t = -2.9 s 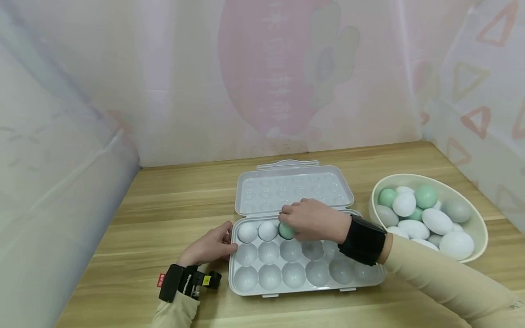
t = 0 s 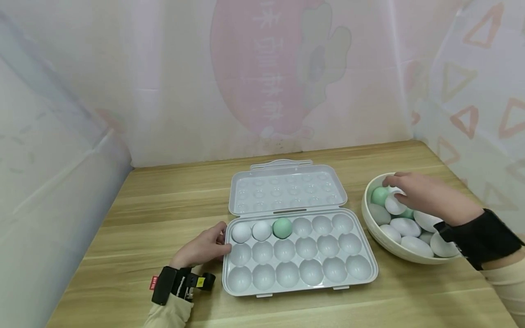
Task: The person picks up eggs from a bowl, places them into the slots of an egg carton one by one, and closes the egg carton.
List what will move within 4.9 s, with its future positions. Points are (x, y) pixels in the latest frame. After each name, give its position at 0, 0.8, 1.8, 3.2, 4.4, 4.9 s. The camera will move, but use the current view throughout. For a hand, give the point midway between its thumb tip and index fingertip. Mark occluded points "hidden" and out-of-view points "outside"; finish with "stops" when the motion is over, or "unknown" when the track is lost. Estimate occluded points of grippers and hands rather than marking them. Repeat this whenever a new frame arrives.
white egg: (395, 204) (395, 204) (398, 202) (380, 203) (347, 207) (333, 205)

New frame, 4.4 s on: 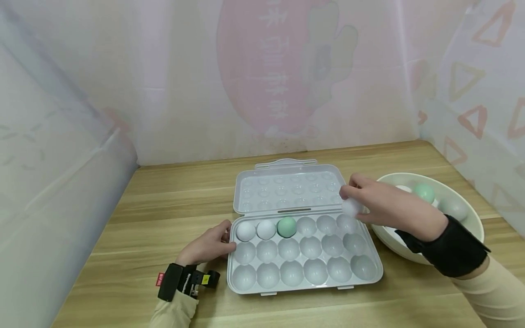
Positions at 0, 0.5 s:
white egg: (352, 207) (338, 205)
right hand: (343, 210) (331, 207)

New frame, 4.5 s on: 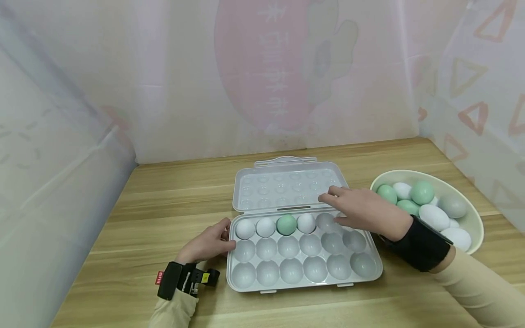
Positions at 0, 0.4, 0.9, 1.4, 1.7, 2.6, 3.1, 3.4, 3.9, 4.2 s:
right hand: (322, 212) (332, 209) (344, 206) (359, 203) (363, 202) (384, 197) (395, 198) (400, 193) (404, 196) unknown

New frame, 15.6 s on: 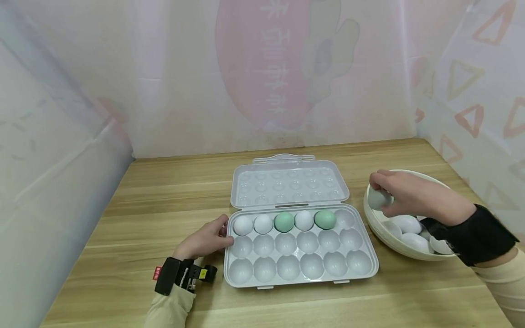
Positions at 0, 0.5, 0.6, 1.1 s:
grey egg: (378, 198) (362, 197) (359, 198) hidden
right hand: (371, 200) (356, 200) (353, 201) unknown

